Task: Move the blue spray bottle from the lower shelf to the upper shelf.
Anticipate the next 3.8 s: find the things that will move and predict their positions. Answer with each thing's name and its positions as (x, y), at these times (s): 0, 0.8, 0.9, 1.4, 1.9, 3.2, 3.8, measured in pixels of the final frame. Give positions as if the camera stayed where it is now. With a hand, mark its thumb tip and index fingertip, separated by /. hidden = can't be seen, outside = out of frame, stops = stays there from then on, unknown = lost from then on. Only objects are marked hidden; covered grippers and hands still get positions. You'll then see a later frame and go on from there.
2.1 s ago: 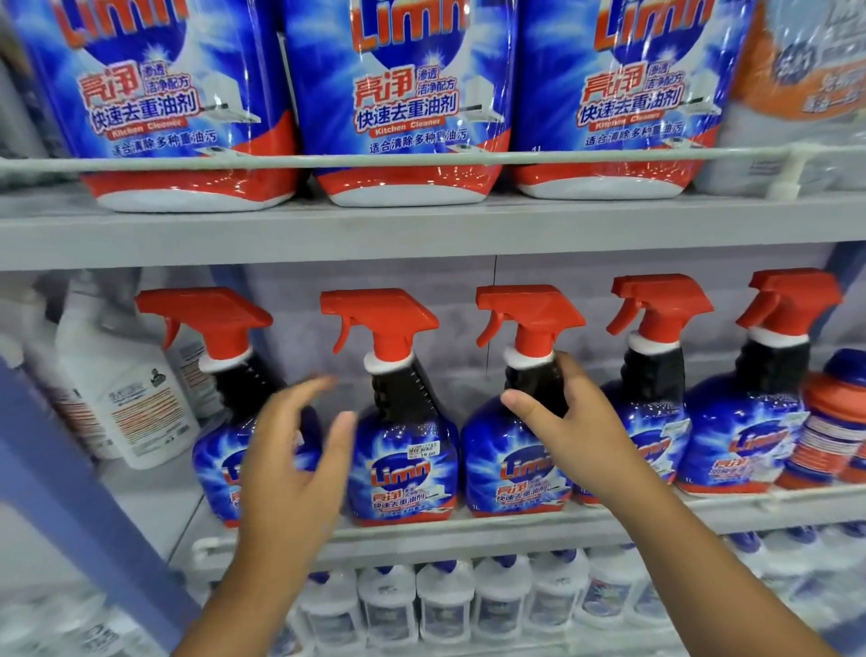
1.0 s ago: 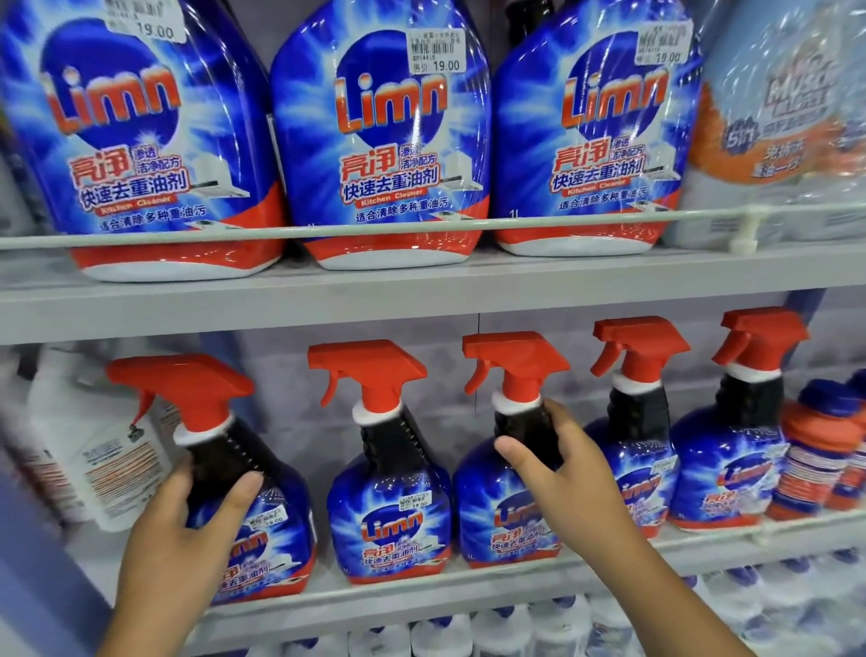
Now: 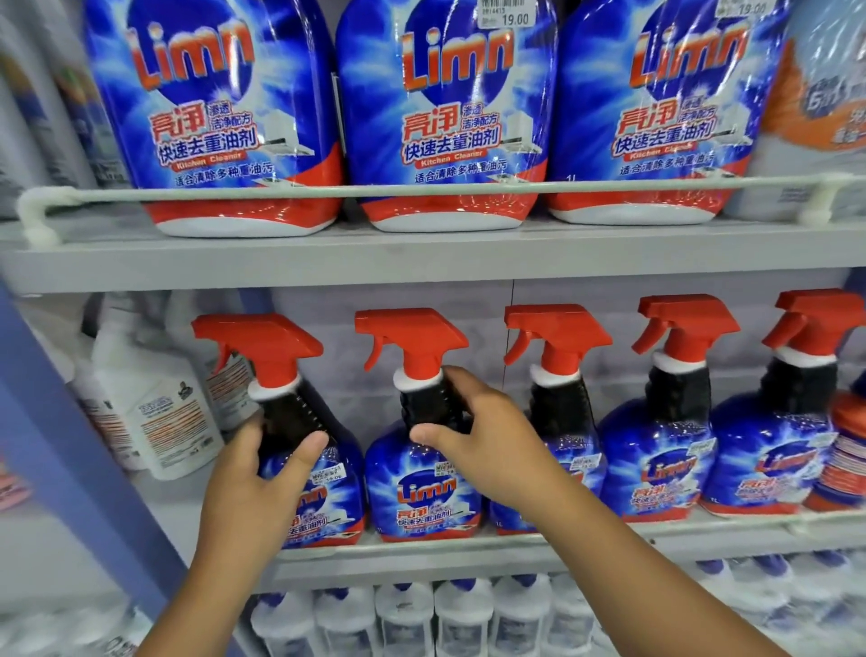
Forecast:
blue spray bottle with red trigger: (424, 447) (442, 452) stops
blue spray bottle with red trigger: (663, 433) (663, 433) (660, 435) (640, 434) (616, 439) stops
blue spray bottle with red trigger: (778, 427) (778, 427) (778, 427) (778, 427) (779, 427) (842, 428) hidden
left hand: (319, 431)/(303, 427) (587, 459)/(517, 381) (582, 462)/(520, 390) (573, 464)/(531, 394) (572, 465)/(532, 394) (583, 461)/(533, 401) (154, 654)/(82, 613)
right hand: (415, 427)/(422, 381) (661, 415)/(669, 373) (656, 409)/(657, 368) (689, 421)/(685, 374) (779, 380)/(787, 350) (679, 424)/(695, 375) (330, 613)/(338, 521)

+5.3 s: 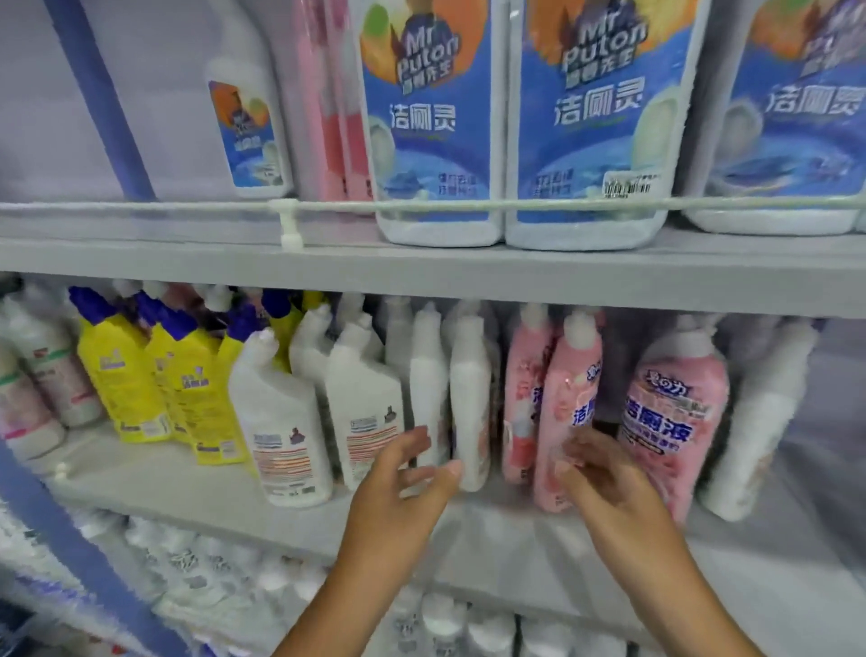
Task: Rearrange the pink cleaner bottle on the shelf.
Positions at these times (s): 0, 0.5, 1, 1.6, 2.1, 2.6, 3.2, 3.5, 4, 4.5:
pink cleaner bottle: (568, 413) (560, 411) (719, 493) (850, 465) (847, 449) stops
pink cleaner bottle: (525, 396) (525, 396) (522, 391) (552, 422) (450, 430) (423, 422) (424, 422) (423, 419) (419, 412) (419, 412)
pink cleaner bottle: (673, 420) (673, 420) (673, 420) (673, 420) (670, 427) (735, 449) (742, 442) stops
pink cleaner bottle: hidden hidden (577, 373) (577, 373) (577, 373) (577, 373) (588, 360) (598, 353) stops
white bottle with blue label: hidden hidden hidden hidden (525, 362) (525, 362) (525, 362) (525, 362) (528, 372) (535, 467)
left hand: (456, 458)/(434, 425) (468, 454)/(460, 424) (552, 438)/(519, 388) (572, 452)/(546, 410) (467, 468)/(450, 423) (441, 454)/(419, 413) (443, 452)/(413, 407) (439, 454)/(411, 410) (447, 483)/(410, 461) (557, 503)/(526, 432)
right hand: (557, 471)/(563, 437) (532, 423)/(565, 397) (671, 516)/(699, 492) (804, 481)/(850, 454) (655, 471)/(688, 445) (716, 499)/(772, 496) (565, 365)/(595, 355) (537, 374)/(578, 348) (517, 328)/(545, 327) (511, 442)/(530, 408)

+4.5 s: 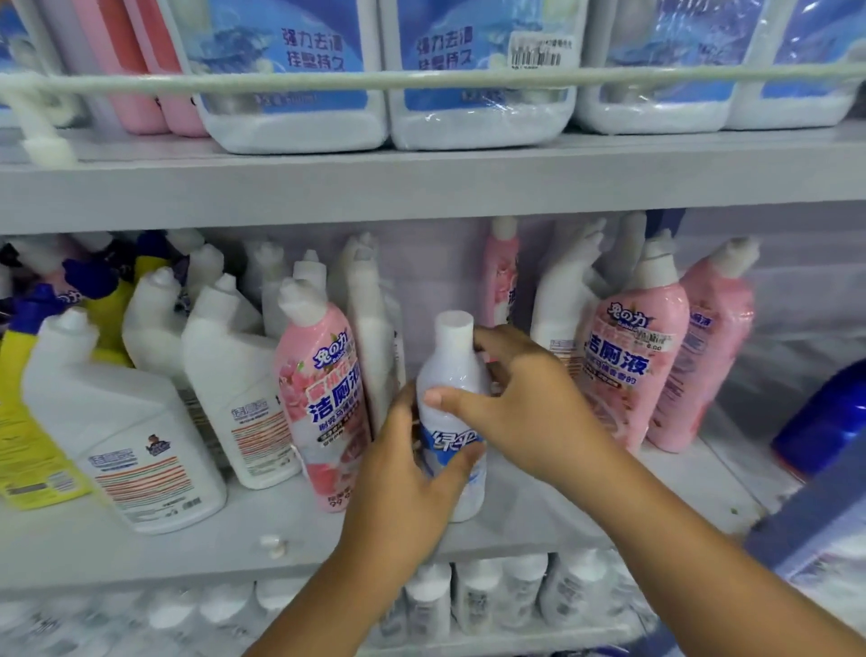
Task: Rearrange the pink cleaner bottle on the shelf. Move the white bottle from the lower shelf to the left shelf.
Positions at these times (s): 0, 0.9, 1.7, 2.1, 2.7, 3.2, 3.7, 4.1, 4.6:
white bottle with blue label: (453, 417) (401, 428) (413, 436) (255, 543) hidden hidden hidden hidden outside
white bottle with blue label: hidden (408, 294) (464, 419) (345, 559) hidden hidden hidden hidden hidden
left hand: (481, 448)/(440, 384) (434, 467)/(377, 396) (421, 494)/(382, 413) outside/(149, 542) unknown
right hand: (427, 397)/(441, 357) (392, 258)/(396, 255) (467, 428)/(487, 378) (378, 540)/(385, 465) unknown

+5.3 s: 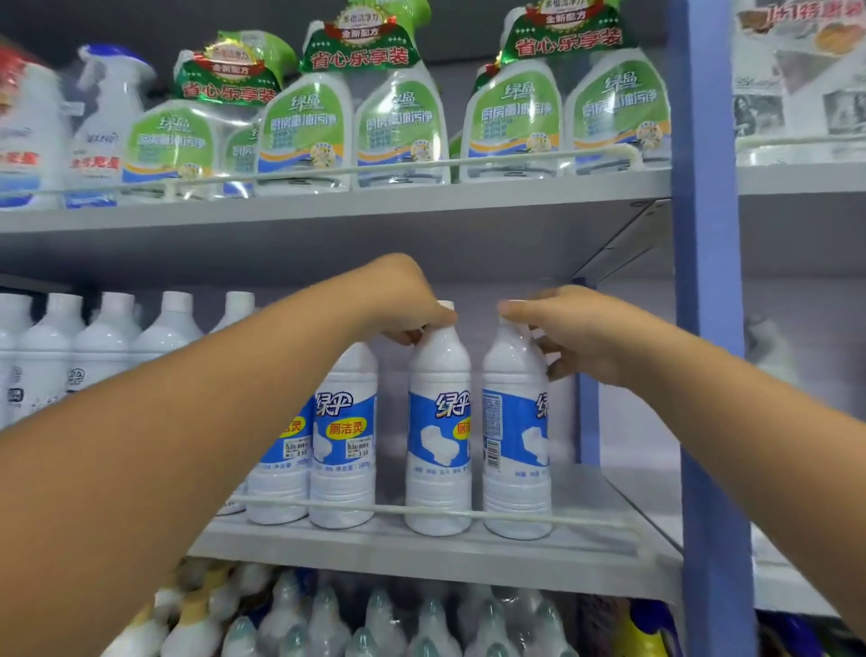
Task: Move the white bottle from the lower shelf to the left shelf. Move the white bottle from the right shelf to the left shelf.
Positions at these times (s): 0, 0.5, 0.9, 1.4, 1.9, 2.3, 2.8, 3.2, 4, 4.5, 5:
white bottle with blue label: (440, 420) (409, 418) (407, 418) (408, 418) (407, 418) (407, 418) (401, 414) (401, 414) hidden hidden hidden
white bottle with blue label: (516, 420) (486, 420) (471, 419) (471, 420) (469, 420) (468, 420) (464, 415) (462, 443) hidden hidden hidden
left hand: (456, 313)/(433, 324) (420, 315)/(404, 322) (415, 314)/(409, 318) (427, 314)/(413, 322) (424, 316)/(412, 328) (426, 318)/(414, 324) (427, 313)/(386, 281) outside/(453, 532) unknown
right hand: (497, 307)/(504, 323) (469, 315)/(476, 318) (449, 316)/(472, 321) (451, 318)/(470, 324) (445, 319)/(473, 330) (450, 312)/(470, 329) (467, 314)/(495, 321) (579, 597)/(583, 519) unknown

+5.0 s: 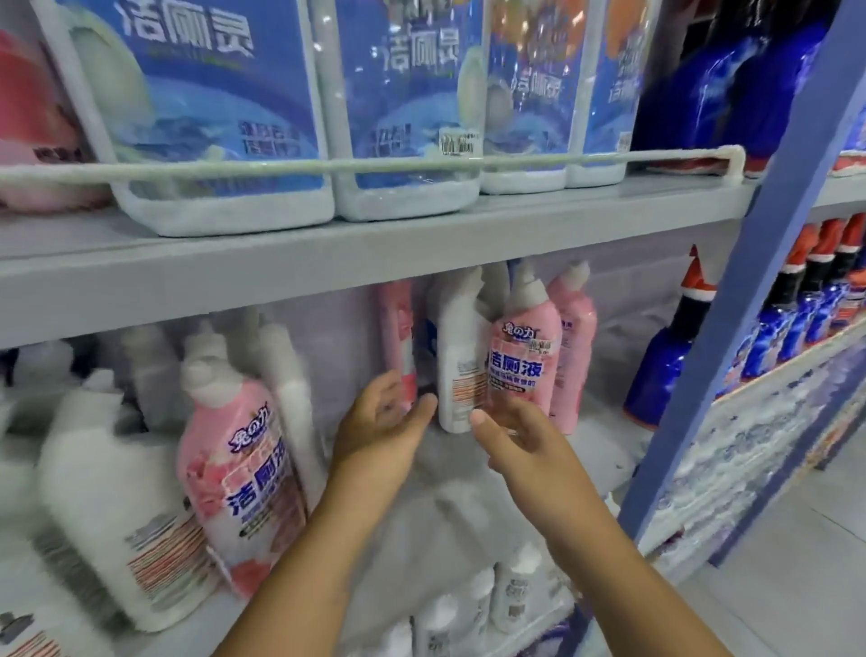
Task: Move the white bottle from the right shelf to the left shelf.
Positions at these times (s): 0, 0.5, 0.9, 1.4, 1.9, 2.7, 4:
pink cleaner bottle: (241, 474) (241, 474) (241, 474) (241, 474) (241, 474) (241, 474) (363, 398)
white bottle with blue label: hidden hidden hidden hidden hidden (446, 378) (430, 430)
white angled-neck cleaner bottle: (461, 352) (452, 337) (353, 366) (348, 369) (348, 369) (356, 363) (397, 321)
white angled-neck cleaner bottle: (291, 406) (291, 406) (291, 406) (291, 406) (291, 406) (291, 406) (318, 365)
left hand: (432, 397)/(408, 373) (473, 367)/(452, 350) (372, 385)/(340, 392) (384, 448)/(356, 419) (385, 457)/(347, 422) (382, 433)/(360, 412) (377, 418)/(346, 395)
right hand: (472, 411)/(477, 389) (476, 409)/(472, 371) (444, 379)/(456, 349) (380, 358)/(388, 343) (401, 269)/(457, 261) (436, 309)/(432, 286) (410, 416)/(409, 373)

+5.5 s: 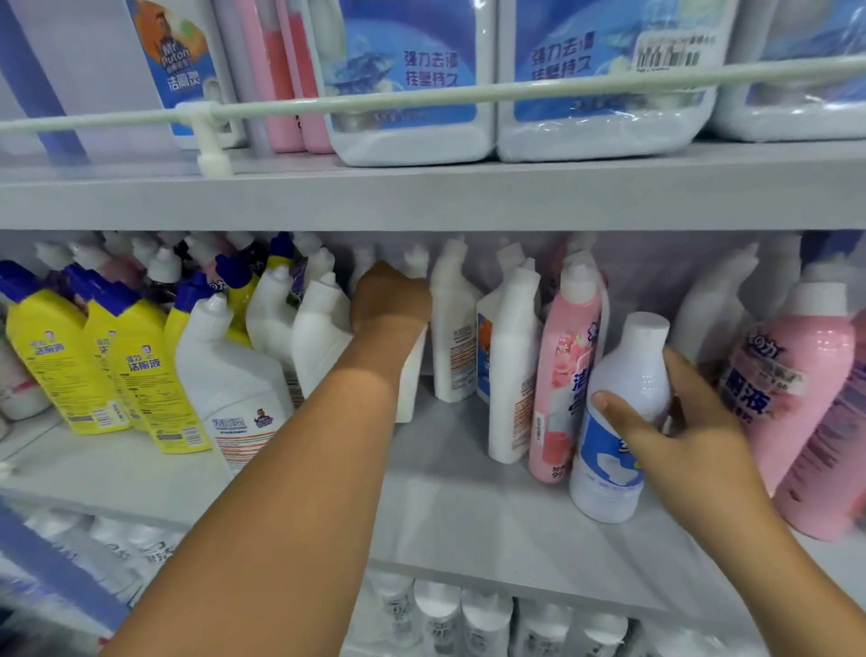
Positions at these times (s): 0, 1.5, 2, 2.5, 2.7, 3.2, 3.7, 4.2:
white bottle with blue label: (620, 420) (628, 418) (626, 417) (616, 415) (591, 423) (514, 475) outside hidden
white bottle with blue label: hidden (385, 329) (392, 332) (424, 370) (422, 417) (408, 432) outside outside
white angled-neck cleaner bottle: (410, 345) (472, 340) (463, 328) (463, 328) (463, 328) (463, 328) (463, 328) hidden
left hand: (405, 276)/(385, 280) (464, 248)/(456, 291) (389, 269)/(382, 269) (421, 313)/(420, 308) (433, 361)/(434, 347) (438, 472)/(406, 397) outside unknown
right hand: (600, 399)/(621, 355) (603, 405)/(629, 352) (602, 404)/(618, 354) (602, 408)/(618, 350) (582, 419)/(596, 358) (506, 467)/(531, 404) (33, 616)/(118, 453) unknown

